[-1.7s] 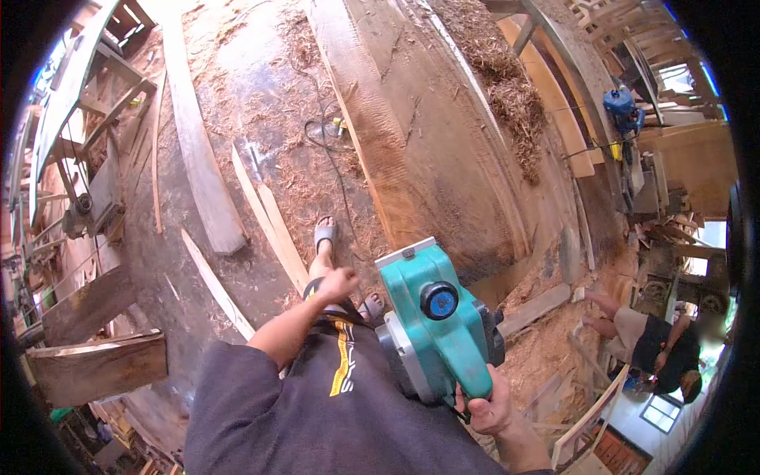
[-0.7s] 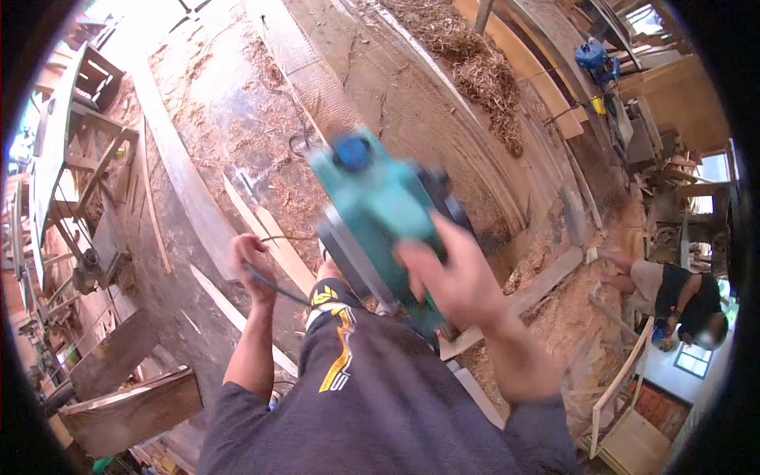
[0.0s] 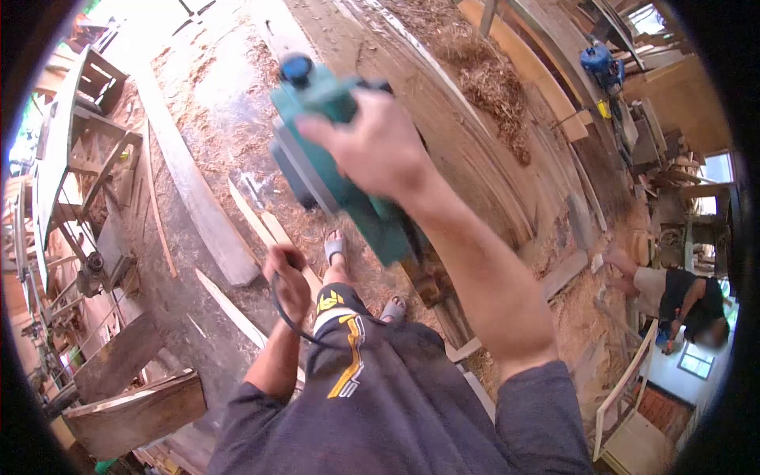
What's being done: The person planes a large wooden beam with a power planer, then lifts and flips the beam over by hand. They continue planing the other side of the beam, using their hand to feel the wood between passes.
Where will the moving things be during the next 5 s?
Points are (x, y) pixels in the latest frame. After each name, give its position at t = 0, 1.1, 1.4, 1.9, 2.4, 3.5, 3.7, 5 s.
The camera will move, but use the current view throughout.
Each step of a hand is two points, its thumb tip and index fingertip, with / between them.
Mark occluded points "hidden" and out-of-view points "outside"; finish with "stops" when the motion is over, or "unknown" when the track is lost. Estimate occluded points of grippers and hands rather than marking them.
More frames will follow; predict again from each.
teal electric hand planer: (338, 154) (303, 106) (248, 14) (382, 202) (250, 17) outside outside outside
black power cord: (287, 318) (208, 179) (217, 141) (240, 128) (166, 21) (231, 72) (245, 101) hidden
left hand: (272, 251)/(298, 259) (229, 113)/(240, 114) (187, 119)/(203, 128) (332, 159)/(350, 101) (218, 12)/(221, 7) (244, 92)/(249, 79) (228, 114)/(230, 109) (227, 3)/(234, 5)
right hand: (306, 129)/(325, 125) (327, 120)/(339, 95) outside (409, 284)/(428, 242) (263, 22)/(279, 10) outside outside outside

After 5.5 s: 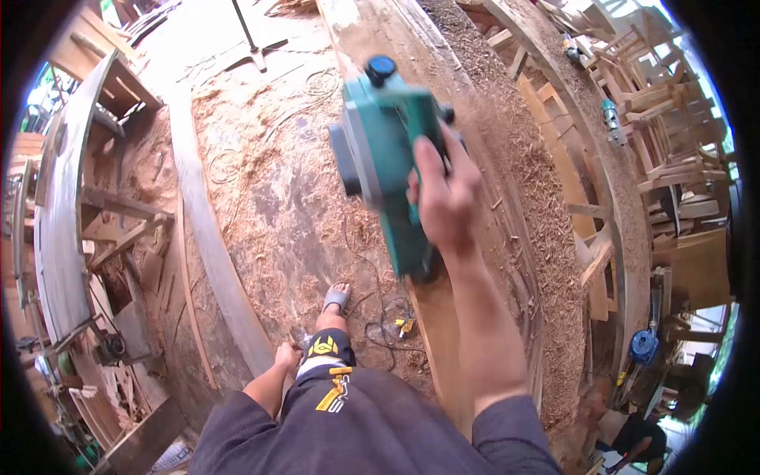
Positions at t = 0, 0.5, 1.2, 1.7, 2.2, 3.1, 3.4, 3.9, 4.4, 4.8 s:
teal electric hand planer: (392, 154) (424, 229) (437, 262) (360, 37) (463, 399) (331, 10) (337, 4) (424, 230) outside outside
black power cord: (374, 285) (374, 285) (356, 191) (347, 140) (334, 102) (305, 18) (305, 18) (305, 18) (305, 18) outside
left hand: (302, 352)/(300, 351) (334, 144)/(340, 144) (335, 181)/(347, 186) (298, 201)/(302, 211) (462, 406)/(480, 377) (274, 79)/(285, 86) (283, 24)/(293, 29) (327, 24)/(329, 23) (280, 154)/(278, 163) (272, 41)/(278, 47)
right hand: (421, 142)/(417, 125) (458, 263)/(459, 225) (465, 322)/(476, 280) (360, 8)/(368, 4) (469, 459)/(490, 437) outside outside (460, 310)/(464, 285) outside outside

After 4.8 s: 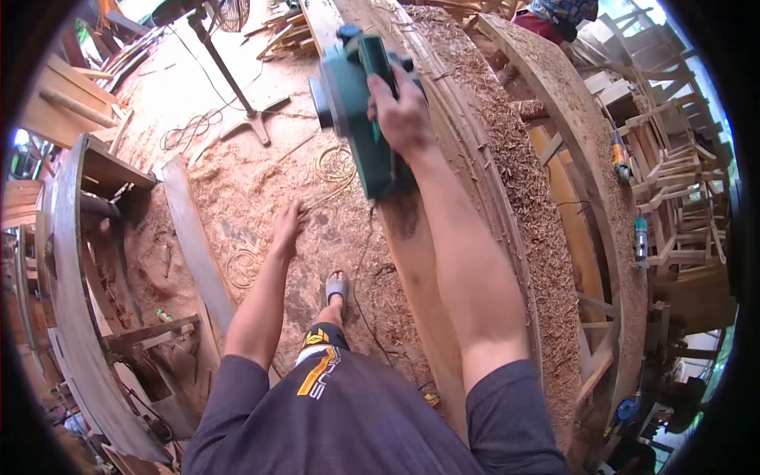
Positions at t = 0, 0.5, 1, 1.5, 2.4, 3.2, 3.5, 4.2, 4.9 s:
teal electric hand planer: (360, 107) (455, 359) (376, 145) (317, 19) (413, 231) (319, 17) outside (353, 373) (265, 473)
black power cord: (360, 279) (450, 439) (345, 217) (301, 32) (360, 235) (320, 26) outside (387, 297) (373, 452)
left hand: (296, 202)/(303, 204) (324, 121)/(345, 120) (301, 249)/(298, 258) (294, 197)/(296, 207) (314, 28)/(311, 30) (257, 211)/(257, 221) (264, 144)/(267, 150) (418, 61)/(430, 60) (450, 421)/(485, 412)
right hand: (374, 79)/(373, 69) (486, 431)/(493, 397) (399, 136)/(403, 116) outside (421, 256)/(433, 234) outside outside (370, 440)/(351, 413) outside

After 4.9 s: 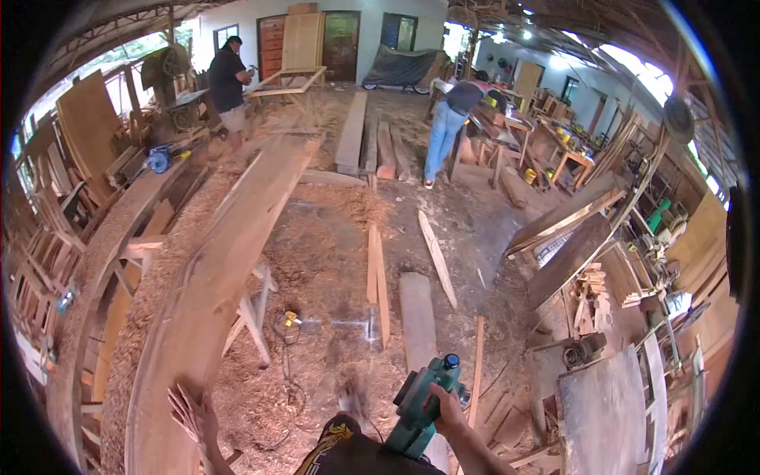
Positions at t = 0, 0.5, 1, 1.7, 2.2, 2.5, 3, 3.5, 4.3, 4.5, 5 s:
teal electric hand planer: (425, 404) (407, 273) (391, 185) (307, 116) (255, 132) stops
black power cord: (289, 398) hidden hidden (323, 123) (304, 163) (305, 210) stops
left hand: (205, 397)/(176, 386) (284, 243)/(269, 224) (301, 169)/(287, 163) (296, 162)/(278, 166) (301, 164)/(305, 182) (314, 141)/(312, 150) (324, 155)/(319, 162) (333, 201)/(331, 206) (334, 205)/(334, 210) (328, 203)/(330, 207) (295, 145)/(289, 148)
right hand: (434, 383)/(435, 385) (414, 244)/(416, 247) (391, 159)/(392, 160) (316, 102)/(311, 102) (260, 118)/(254, 122) (251, 124)/(244, 124) (294, 134)/(281, 134) stops

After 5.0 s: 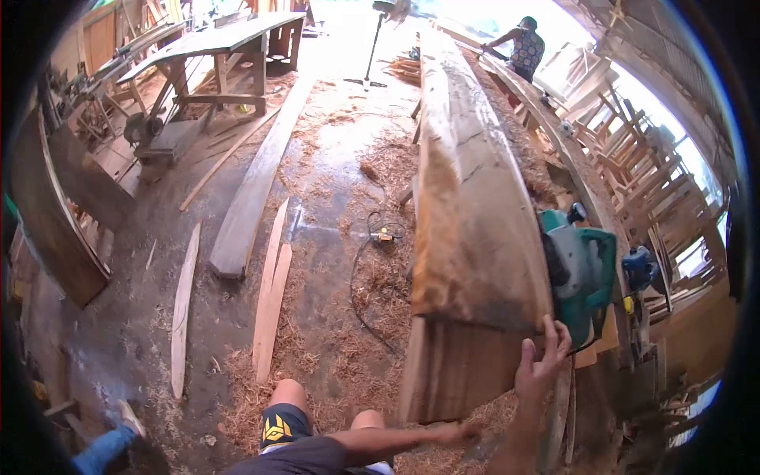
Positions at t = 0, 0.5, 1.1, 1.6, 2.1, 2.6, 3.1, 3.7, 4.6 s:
teal electric hand planer: (578, 273) (582, 261) (500, 368) (447, 197) (448, 137) (447, 194) (463, 180) (448, 168) (463, 255)
black power cord: (356, 303) (356, 303) (402, 167) (371, 232) (339, 333) (339, 289) (442, 157) (398, 131) (435, 195)
left hand: (483, 424)/(492, 405) (389, 293)/(385, 300) (393, 247)/(398, 248) (363, 389)/(373, 394) (328, 305)/(323, 307) (344, 229)/(345, 236) (474, 137)/(458, 130) (425, 113)/(416, 119) (465, 198)/(481, 182)
right hand: (524, 339)/(550, 320) (598, 243)/(598, 250) (543, 407)/(545, 399) (461, 174)/(470, 178) (475, 102)/(466, 129) (489, 145)/(471, 192) (481, 147)/(475, 166) (453, 156)/(461, 162) (529, 255)/(491, 319)

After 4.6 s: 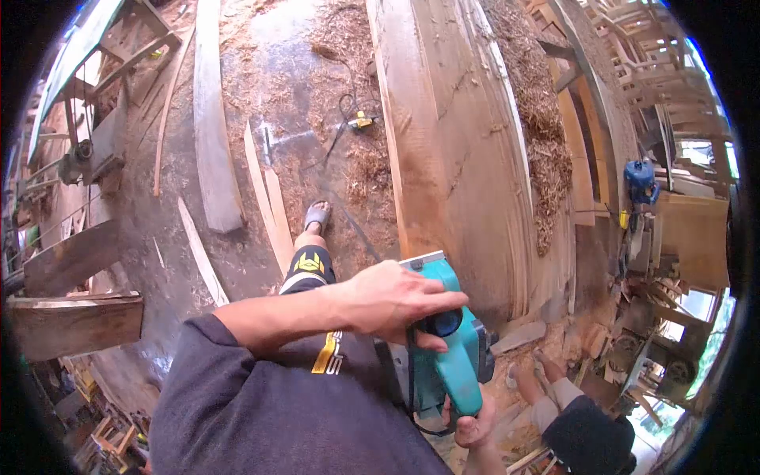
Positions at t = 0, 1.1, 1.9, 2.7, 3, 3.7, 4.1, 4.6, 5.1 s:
teal electric hand planer: (442, 338) (414, 79) outside (391, 12) outside outside (388, 1) outside outside
black power cord: (411, 368) (359, 72) outside (314, 64) (314, 51) outside outside outside outside
left hand: (438, 349)/(462, 299) (401, 60)/(424, 26) outside (322, 50)/(320, 47) (306, 30)/(309, 19) outside outside outside/(299, 9) outside
right hand: (463, 420)/(453, 397) (410, 152)/(428, 143) outside outside/(409, 37) outside outside outside outside unknown

